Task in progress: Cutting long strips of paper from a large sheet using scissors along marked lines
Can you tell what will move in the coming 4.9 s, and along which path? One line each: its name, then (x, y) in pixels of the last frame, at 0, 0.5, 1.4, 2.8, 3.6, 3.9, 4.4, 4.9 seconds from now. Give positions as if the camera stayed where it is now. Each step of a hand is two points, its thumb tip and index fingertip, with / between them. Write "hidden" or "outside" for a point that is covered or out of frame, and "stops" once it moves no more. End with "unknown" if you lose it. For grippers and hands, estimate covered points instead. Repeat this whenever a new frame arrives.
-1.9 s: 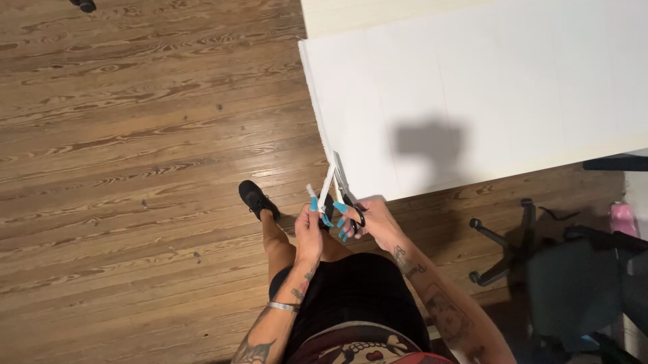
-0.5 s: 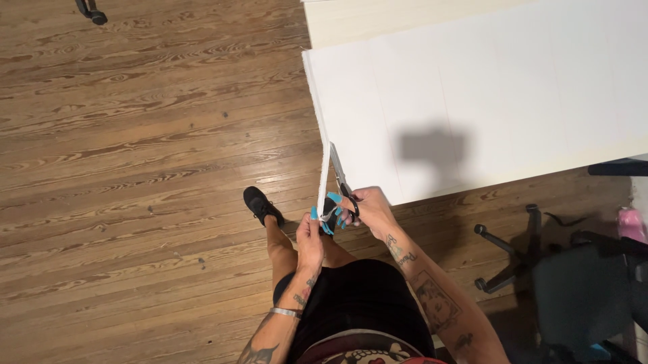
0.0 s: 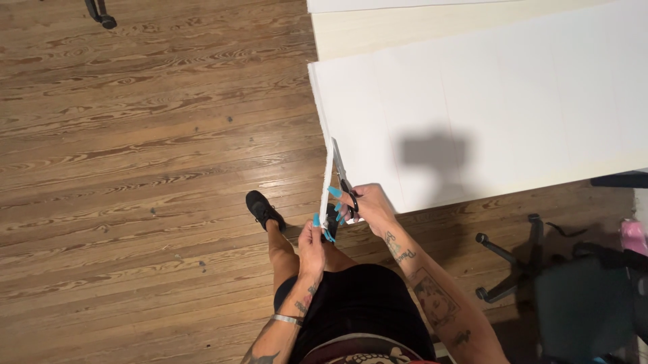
black-handled scissors: (343, 178) (341, 168) (335, 145) (328, 115) (324, 95) (323, 90) (323, 78) (418, 150)
thin white paper strip: (329, 151) (328, 148) (322, 146) (315, 139) (313, 135) (312, 133) (311, 131) (285, 225)
left hand: (316, 223)/(322, 234) (317, 224)/(323, 235) (317, 223)/(322, 234) (311, 219)/(315, 232) (307, 217)/(312, 230) (306, 216)/(311, 228) (304, 215)/(309, 228) (283, 238)/(286, 246)
right hand: (330, 189)/(341, 207) (328, 180)/(340, 196) (321, 159)/(335, 178) (313, 127)/(323, 145) (308, 106)/(319, 126) (307, 101)/(319, 121) (305, 89)/(317, 110) (410, 174)/(401, 185)

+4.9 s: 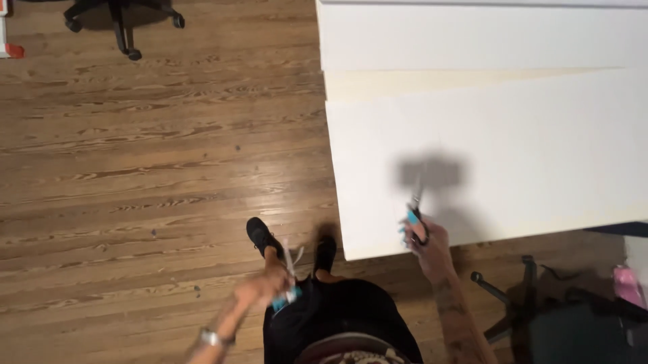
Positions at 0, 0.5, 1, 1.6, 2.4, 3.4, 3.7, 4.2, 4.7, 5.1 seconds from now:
black-handled scissors: (416, 200) (450, 285) (411, 292) (430, 275) (413, 267) stops
thin white paper strip: (290, 263) (316, 188) (369, 191) stops
large white paper sheet: (491, 162) (491, 162) (491, 162) (526, 161) (511, 168) (514, 164) (516, 165) (520, 167) stops
left hand: (285, 273)/(288, 282) (276, 199)/(274, 193) (340, 257)/(334, 259) (381, 254)/(386, 256) (365, 248)/(361, 247) stops
right hand: (408, 223)/(400, 231) (438, 293)/(430, 304) (400, 308)/(400, 321) (424, 292)/(431, 305) (404, 284)/(410, 293) stops

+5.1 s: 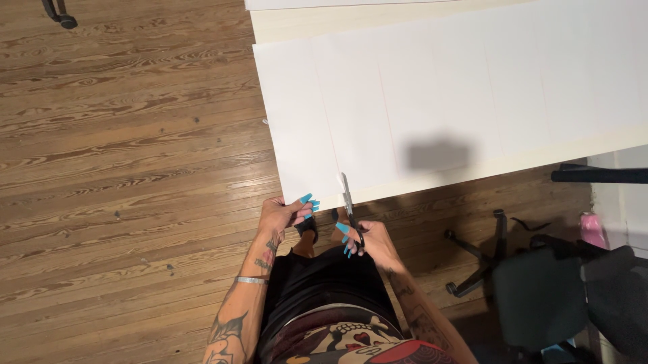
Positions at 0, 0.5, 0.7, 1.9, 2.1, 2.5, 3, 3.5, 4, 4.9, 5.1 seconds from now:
black-handled scissors: (349, 209) (346, 197) (346, 196) (345, 185) (344, 181) (343, 177) (340, 172) (339, 166) (337, 160) (333, 144) (333, 145)
right hand: (339, 226)/(348, 239) (335, 214)/(345, 227) (335, 215)/(344, 228) (334, 204)/(345, 216) (332, 199)/(344, 213) (331, 194)/(340, 208) (329, 189)/(339, 202) (327, 184)/(337, 197) (325, 179)/(335, 191) (319, 161)/(331, 177) (319, 160)/(330, 176)

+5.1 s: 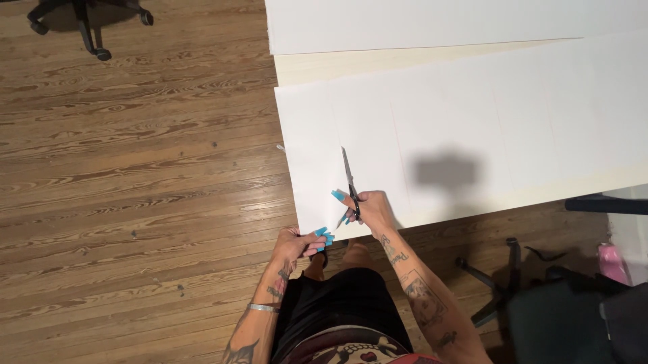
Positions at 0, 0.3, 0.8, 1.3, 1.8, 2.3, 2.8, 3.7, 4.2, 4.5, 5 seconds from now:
black-handled scissors: (350, 180) (348, 172) (347, 169) (345, 163) (344, 156) (341, 146) (341, 139) (337, 123) (333, 110) (332, 107) (330, 98)
large white paper sheet: (468, 131) (467, 129) (467, 130) (467, 130) (467, 130) (467, 129) (471, 129) (475, 132) (477, 128) (478, 129) (499, 126)
right hand: (337, 194)/(347, 209) (336, 188)/(346, 203) (334, 184)/(343, 197) (331, 176)/(343, 191) (329, 171)/(342, 185) (327, 160)/(339, 176) (327, 154)/(339, 169) (321, 137)/(333, 152) (317, 122)/(330, 140) (316, 119)/(329, 137) (314, 110)/(329, 128)

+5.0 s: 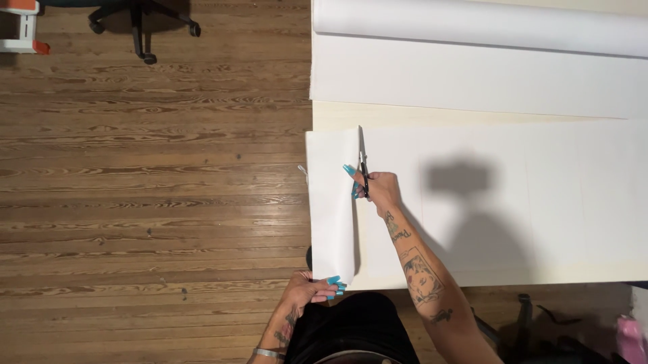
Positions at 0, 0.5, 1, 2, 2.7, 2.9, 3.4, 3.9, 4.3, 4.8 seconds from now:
black-handled scissors: (363, 159) (437, 229) (441, 320) (455, 311) (441, 301) stops
large white paper sheet: (506, 195) (506, 195) (506, 195) (554, 196) (544, 197) (542, 197) (541, 201) (545, 200) stops
left hand: (333, 279)/(327, 283) (334, 289)/(328, 291) (368, 321)/(356, 323) (392, 266)/(380, 265) (387, 274)/(377, 266) stops
right hand: (346, 169)/(358, 186) (425, 244)/(419, 251) (437, 338)/(435, 347) (446, 331)/(449, 344) (431, 320)/(436, 333) stops

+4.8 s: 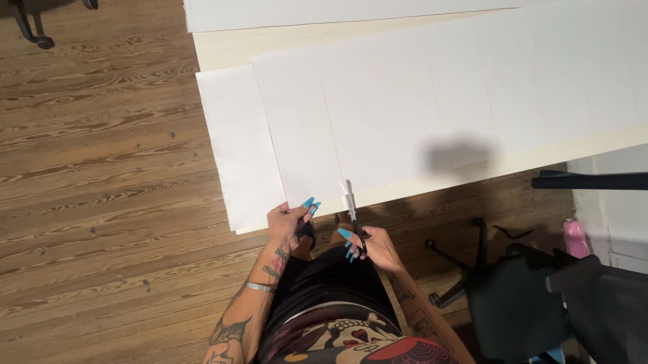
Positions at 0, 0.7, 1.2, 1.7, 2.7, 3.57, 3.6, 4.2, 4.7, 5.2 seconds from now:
black-handled scissors: (352, 214) (353, 214) (352, 213) (349, 200) (349, 187) (345, 178) (344, 177) (343, 166) (343, 161) (340, 153)
right hand: (343, 233)/(353, 246) (342, 232)/(352, 246) (343, 230)/(353, 244) (339, 217)/(349, 232) (337, 204)/(348, 219) (330, 194)/(343, 207) (330, 193)/(343, 206) (330, 185)/(340, 196) (329, 177)/(340, 190) (328, 173)/(338, 185)

